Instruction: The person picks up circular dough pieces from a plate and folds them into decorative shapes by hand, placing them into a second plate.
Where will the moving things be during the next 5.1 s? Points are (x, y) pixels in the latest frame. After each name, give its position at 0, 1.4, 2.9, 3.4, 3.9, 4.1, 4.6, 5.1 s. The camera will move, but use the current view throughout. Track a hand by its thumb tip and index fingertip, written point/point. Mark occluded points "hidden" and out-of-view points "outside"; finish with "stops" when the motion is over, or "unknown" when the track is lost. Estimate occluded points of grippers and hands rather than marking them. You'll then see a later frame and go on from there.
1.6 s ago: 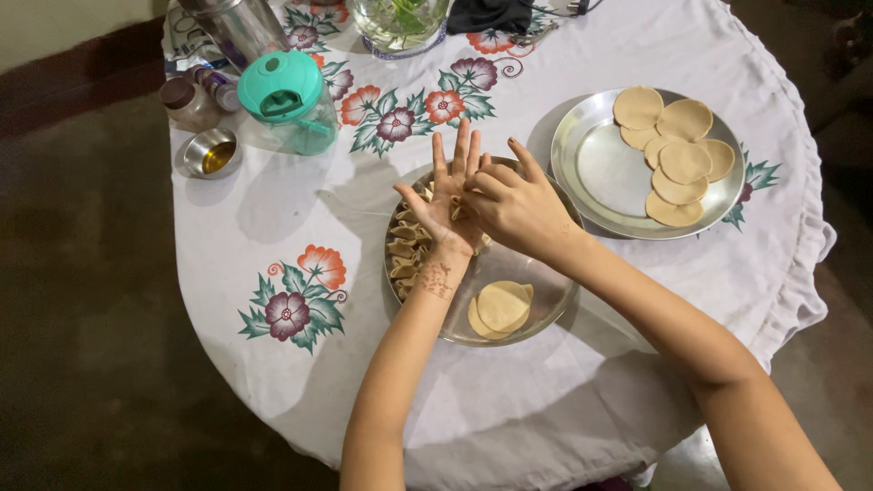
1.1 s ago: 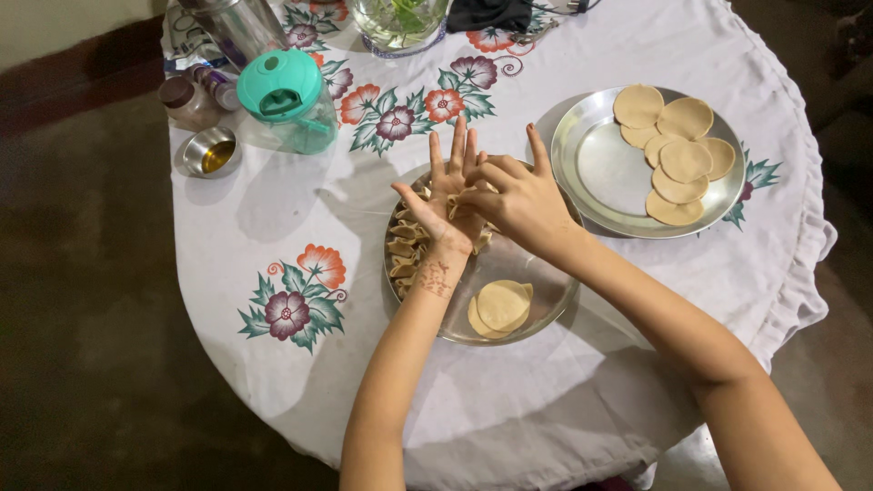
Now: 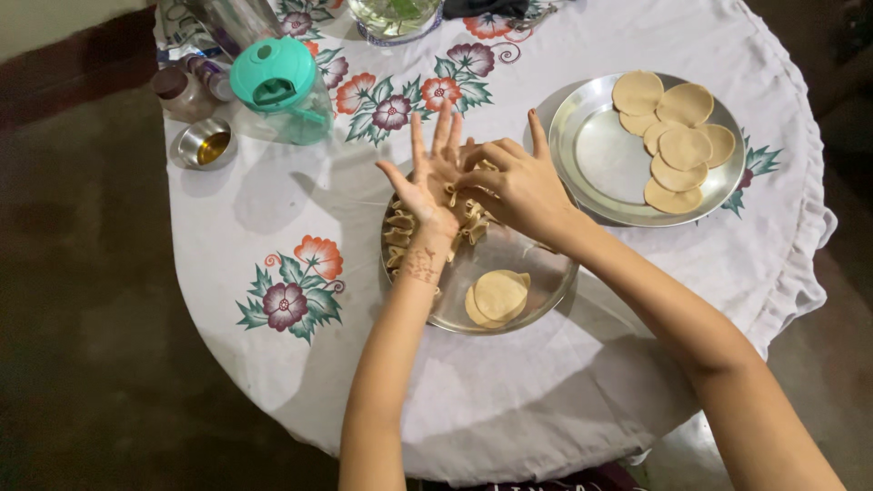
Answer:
folded dough piece: (450, 192) (491, 232) hidden (501, 232) stops
round dough piece: (501, 295) (501, 295) (481, 262) (492, 158) (478, 158) (475, 156) (484, 156) (483, 153)
left hand: (372, 161)/(414, 110) (362, 153)/(391, 116) (383, 142)/(416, 112) (470, 148)/(472, 142) (457, 149)/(460, 146) (440, 151)/(445, 130) (485, 173)/(475, 151) (495, 179)/(488, 167)
right hand: (470, 200)/(463, 189) (501, 245)/(502, 228) (487, 256)/(485, 251) (495, 144)/(494, 144) (479, 149)/(475, 148) (482, 143)/(474, 139) (494, 133)/(483, 138) (490, 142)/(483, 144)

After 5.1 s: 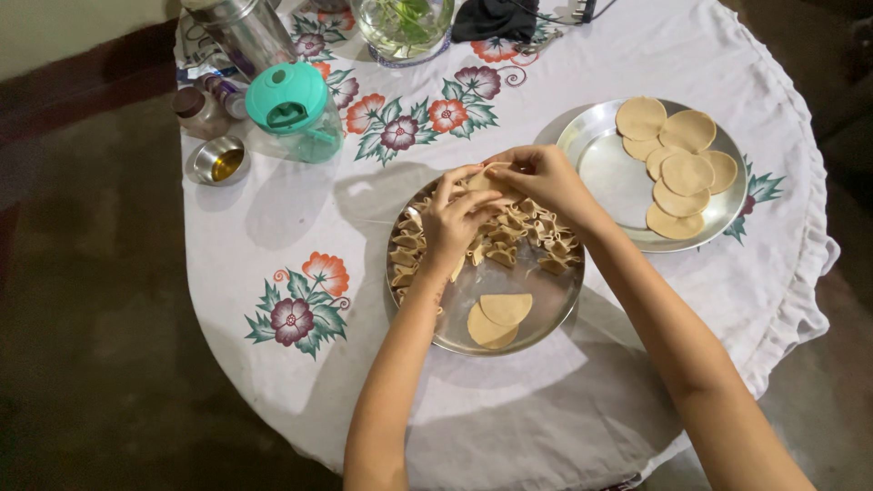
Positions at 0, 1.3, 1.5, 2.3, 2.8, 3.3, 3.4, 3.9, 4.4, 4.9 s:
left hand: (499, 205)/(492, 194) (479, 182)/(469, 168) (473, 179)/(469, 172) (464, 178)/(460, 169) stops
right hand: (494, 169)/(488, 171) (497, 167)/(491, 169) (498, 166)/(488, 156) (500, 161)/(497, 156) (499, 168)/(492, 162) (494, 175)/(489, 164) (494, 174)/(489, 162) (491, 179)/(488, 168) stops

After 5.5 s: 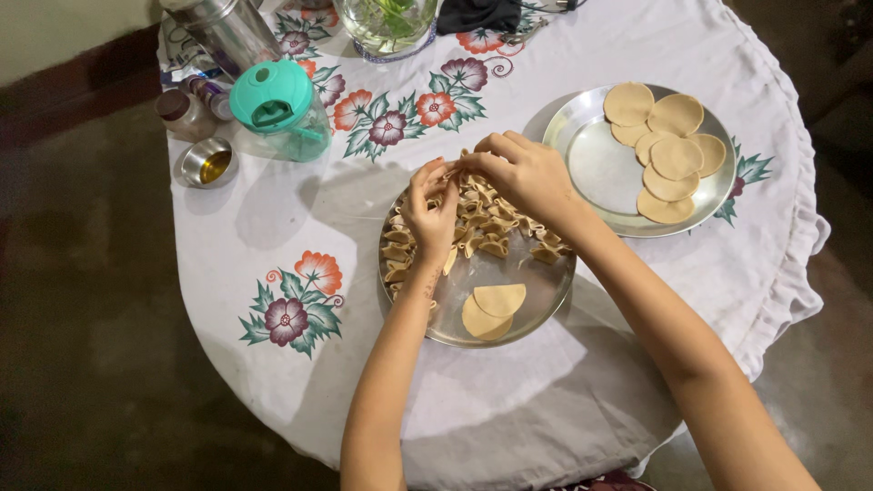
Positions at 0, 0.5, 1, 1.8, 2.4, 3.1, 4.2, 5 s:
round dough piece: (460, 166) (461, 166) (446, 204) stops
left hand: (451, 178)/(437, 160) (453, 176)/(441, 157) (386, 171)/(429, 129) (381, 184)/(428, 132) (384, 183)/(430, 134) (383, 184)/(427, 134) (384, 185)/(432, 135) (370, 195)/(412, 139)
right hand: (472, 174)/(464, 160) (476, 169)/(477, 157) (464, 200)/(458, 183) (456, 212)/(454, 193) (463, 216)/(458, 199) (458, 211)/(454, 197) (466, 207)/(453, 199) (453, 220)/(442, 201)

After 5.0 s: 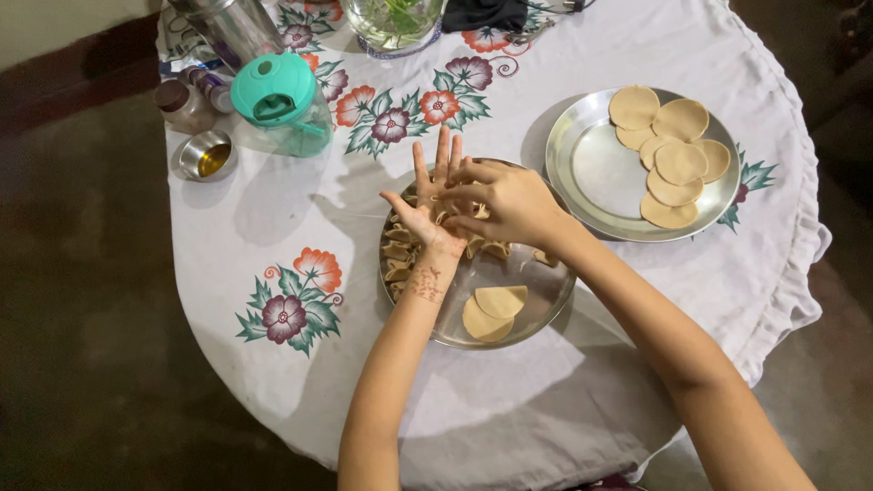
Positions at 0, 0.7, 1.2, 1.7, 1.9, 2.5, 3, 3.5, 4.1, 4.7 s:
round dough piece: (447, 209) (442, 203) (443, 205) (440, 208) (441, 206) (442, 206) (491, 210) (521, 239) (518, 249) hidden
right hand: (457, 219)/(446, 199) (456, 214)/(443, 197) (464, 211)/(457, 199) (464, 214)/(457, 205) (463, 210)/(460, 202) (458, 214)/(450, 204) (492, 212)/(501, 199) (523, 243)/(531, 230) (523, 245)/(535, 235) (493, 304)/(488, 287)

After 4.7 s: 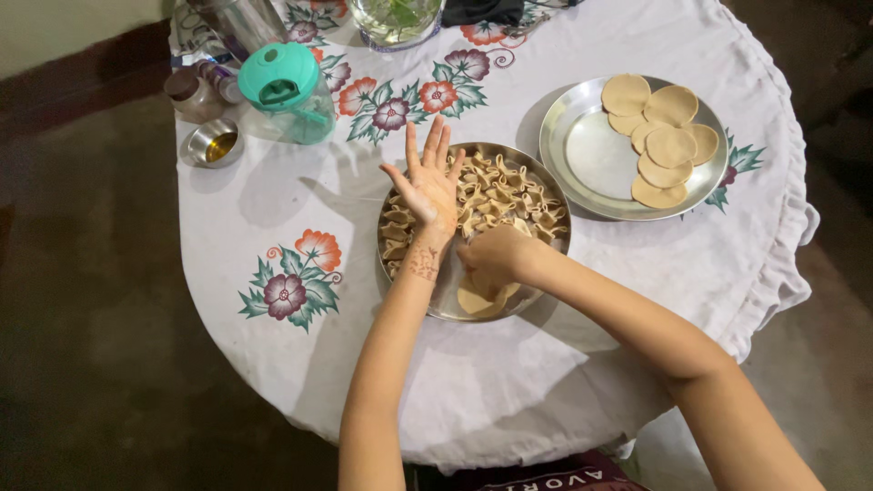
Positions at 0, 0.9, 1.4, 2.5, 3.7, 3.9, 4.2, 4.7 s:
round dough piece: (494, 284) (469, 161) (458, 153) (475, 157) (479, 158) (481, 155) stops
left hand: (379, 164)/(411, 120) (428, 151)/(451, 139) (444, 155)/(451, 149) (459, 155)/(455, 148) (504, 179)/(498, 173) (491, 164)/(481, 163) (476, 158)/(464, 156) (474, 155)/(458, 150)
right hand: (490, 284)/(486, 268) (475, 152)/(472, 148) (469, 169)/(466, 142) (478, 145)/(473, 146) (495, 153)/(493, 158) (494, 144)/(487, 150) (495, 136)/(480, 141) (488, 151)/(476, 146)

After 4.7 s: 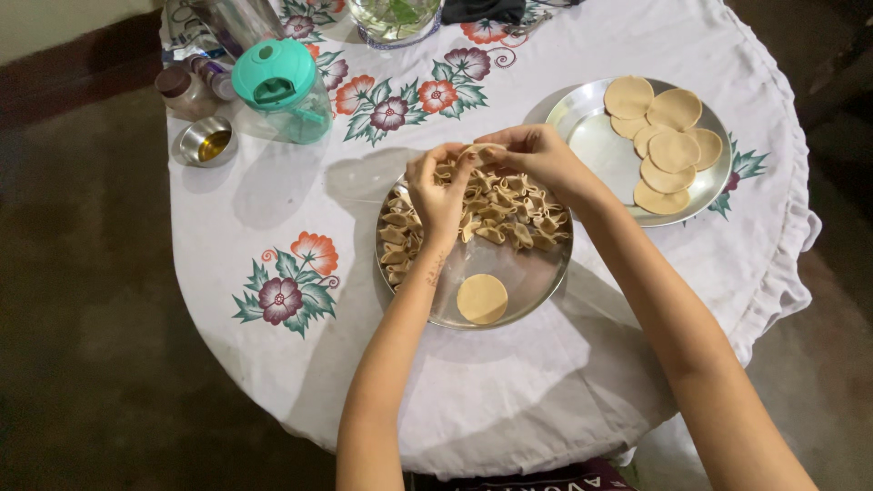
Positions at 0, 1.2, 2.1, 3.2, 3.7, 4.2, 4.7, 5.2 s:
round dough piece: (482, 151) (480, 152) (473, 158) (466, 158) (465, 159) (472, 159) (453, 194) (453, 194)
left hand: (475, 157)/(459, 152) (464, 161)/(459, 150) (463, 168)/(463, 155) (465, 176)/(442, 141) (461, 171)/(432, 138) (449, 166)/(435, 131) (390, 168)/(436, 121) (391, 168)/(438, 122)
right hand: (490, 153)/(477, 148) (504, 147)/(496, 140) (489, 159)/(481, 152) (483, 167)/(469, 149) (484, 163)/(476, 149) (486, 164)/(485, 155) (472, 193)/(472, 178) (472, 193)/(470, 180)

